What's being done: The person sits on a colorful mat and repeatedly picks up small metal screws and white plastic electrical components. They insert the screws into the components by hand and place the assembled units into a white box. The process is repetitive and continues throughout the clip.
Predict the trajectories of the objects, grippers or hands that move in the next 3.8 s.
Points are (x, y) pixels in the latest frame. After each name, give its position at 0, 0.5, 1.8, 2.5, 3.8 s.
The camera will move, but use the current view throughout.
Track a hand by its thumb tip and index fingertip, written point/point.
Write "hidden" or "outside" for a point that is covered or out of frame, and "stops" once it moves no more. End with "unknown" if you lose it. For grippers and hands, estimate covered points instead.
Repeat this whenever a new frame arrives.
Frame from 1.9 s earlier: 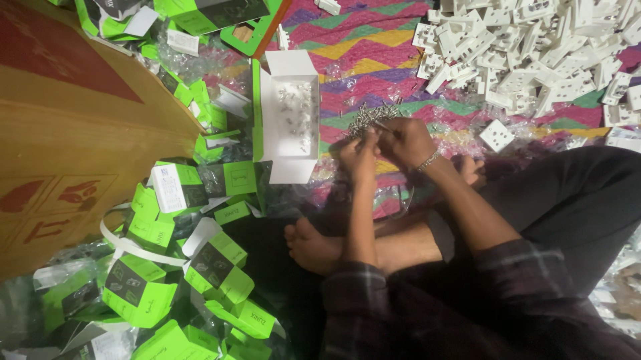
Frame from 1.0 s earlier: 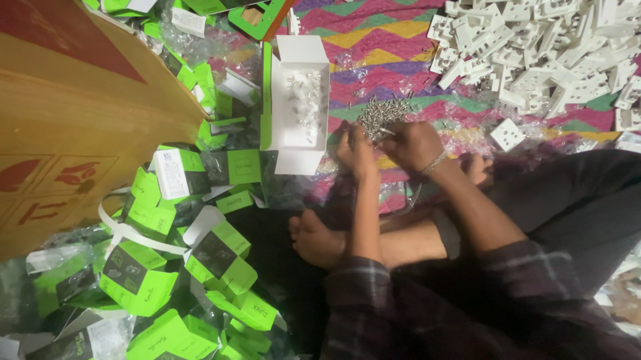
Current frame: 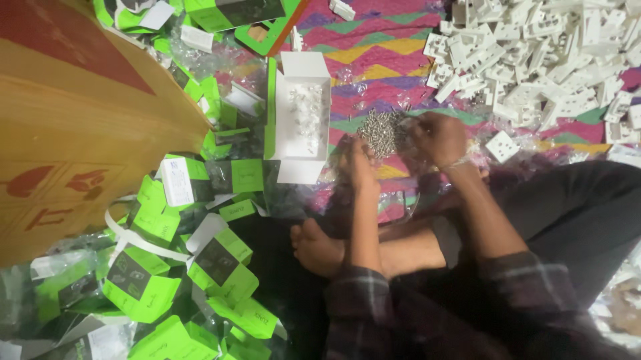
bunch of small clear plastic screw packets: (365, 151) (366, 152) (385, 143) (390, 141) (384, 145)
left hand: (358, 138)/(364, 142) (356, 136)/(363, 140) (391, 136)/(390, 133) (393, 139)/(393, 133) (399, 145)/(386, 129)
right hand: (416, 126)/(420, 121) (442, 118)/(446, 103) (399, 132)/(400, 137) (402, 128)/(401, 141) (409, 129)/(406, 126)

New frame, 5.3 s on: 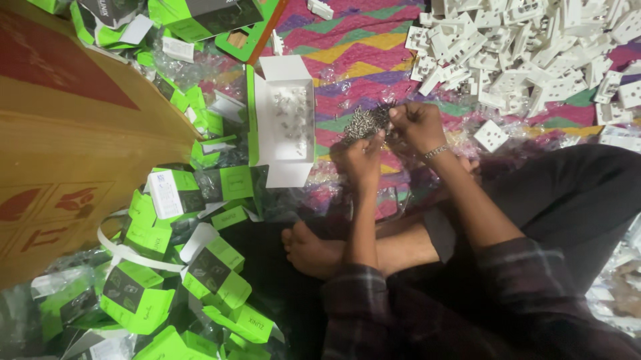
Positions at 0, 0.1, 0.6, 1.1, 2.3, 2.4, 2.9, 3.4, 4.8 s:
bunch of small clear plastic screw packets: (373, 143) (367, 143) (366, 142) (397, 159) (381, 137) (381, 136) (372, 133) (375, 138) (378, 144)
left hand: (378, 133)/(377, 151) (372, 132)/(374, 148) (370, 133)/(375, 151) (401, 145)/(412, 151) (385, 136)/(386, 129) (384, 135)/(384, 129) (375, 133)/(377, 129) (377, 132)/(376, 129) (394, 142)/(380, 129)
right hand: (392, 110)/(395, 121) (396, 107)/(398, 113) (434, 90)/(434, 100) (413, 152)/(412, 149) (388, 130)/(386, 135) (386, 128)/(387, 136) (394, 118)/(394, 119) (385, 143)/(383, 144) (396, 119)/(389, 118)

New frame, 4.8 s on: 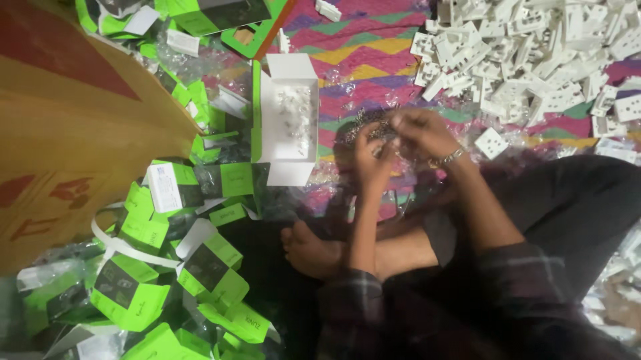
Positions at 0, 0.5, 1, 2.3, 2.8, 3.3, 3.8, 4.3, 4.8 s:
bunch of small clear plastic screw packets: (379, 147) (379, 142) (394, 169) (369, 140) (363, 147) (367, 150) (371, 150) (378, 145) (374, 138)
left hand: (395, 146)/(381, 132) (386, 141)/(385, 136) (396, 150)/(397, 145) (363, 136)/(365, 131) (360, 137)/(363, 134) (355, 138)/(366, 126) (366, 138)/(372, 128) (376, 138)/(378, 134) (375, 137)/(375, 135)
right hand: (398, 122)/(391, 121) (383, 129)/(378, 138) (418, 92)/(411, 103) (381, 131)/(386, 128) (396, 116)/(401, 116) (424, 125)/(424, 118) (380, 141)/(384, 143) (383, 139)/(386, 142) (383, 142)/(376, 131)

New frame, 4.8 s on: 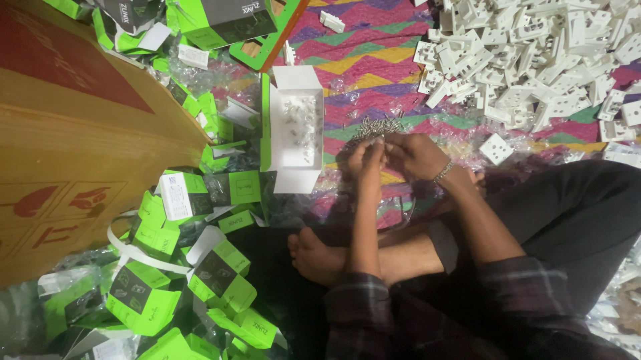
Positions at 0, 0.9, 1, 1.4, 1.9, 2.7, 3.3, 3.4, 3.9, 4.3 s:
left hand: (380, 143)/(380, 141) (386, 149)/(372, 139) (382, 148)/(372, 141) (383, 148)/(387, 152) (392, 147)/(393, 150) (384, 148)/(380, 139) (381, 147)/(380, 140) (380, 147)/(378, 140) (374, 143)/(374, 139) (373, 142)/(374, 142)
right hand: (388, 149)/(381, 138) (387, 147)/(379, 142) (381, 150)/(372, 148) (382, 140)/(382, 147) (395, 128)/(396, 138) (421, 134)/(423, 129) (398, 142)/(401, 145) (403, 152)/(408, 149) (393, 143)/(390, 124) (392, 147)/(386, 136)

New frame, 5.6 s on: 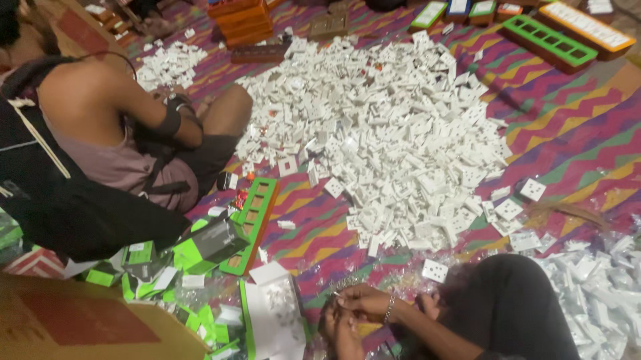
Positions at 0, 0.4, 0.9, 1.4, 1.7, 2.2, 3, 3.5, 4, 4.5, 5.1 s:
bunch of small clear plastic screw packets: (339, 305) (339, 307) (349, 301) (344, 306) (341, 309) (339, 311) (340, 306) (342, 321) (355, 311) (354, 306) (352, 298)
left hand: (342, 297)/(340, 292) (349, 288)/(356, 284) (350, 284)/(359, 281) (369, 302)/(371, 299) (348, 298)/(344, 295) (343, 296)/(340, 299) (340, 299)/(338, 297) (333, 300)/(341, 303) (343, 295)/(353, 287) (350, 295)/(353, 286) (351, 297)/(352, 293)
right hand: (339, 302)/(338, 308) (339, 302)/(338, 305) (349, 289)/(348, 292) (366, 252)/(365, 258) (361, 286)/(363, 288) (360, 293)/(360, 293) (352, 302)/(345, 294) (395, 285)/(385, 277) (356, 310)/(350, 304) (352, 297)/(354, 295) (349, 296)/(350, 299)

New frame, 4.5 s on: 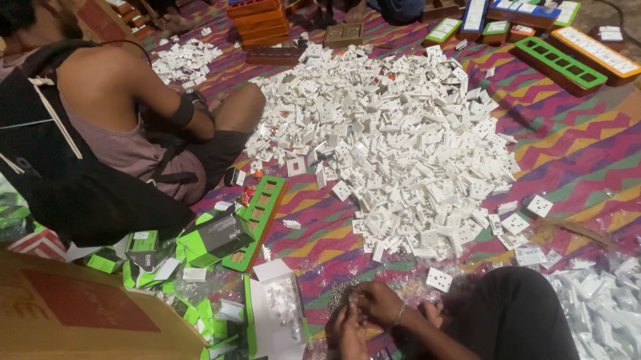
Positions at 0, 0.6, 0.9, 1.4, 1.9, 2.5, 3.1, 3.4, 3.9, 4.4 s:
bunch of small clear plastic screw packets: (355, 310) (353, 302) (353, 307) (347, 314) (352, 307) (352, 307) (370, 317) (348, 308) (351, 307) (367, 312)
left hand: (351, 298)/(355, 290) (352, 301)/(353, 297) (351, 303)/(352, 298) (349, 303)/(345, 298) (350, 303)/(349, 299) (351, 304)/(350, 299) (364, 315)/(365, 304) (358, 307)/(347, 302) (356, 306)/(355, 303) (370, 308)/(374, 315)
right hand: (354, 300)/(356, 299) (351, 299)/(351, 303) (354, 301)/(354, 304) (362, 294)/(358, 290) (361, 307)/(356, 300) (364, 304)/(362, 299) (361, 293)/(360, 287) (354, 298)/(352, 296) (351, 300)/(355, 307) (368, 280)/(364, 285)

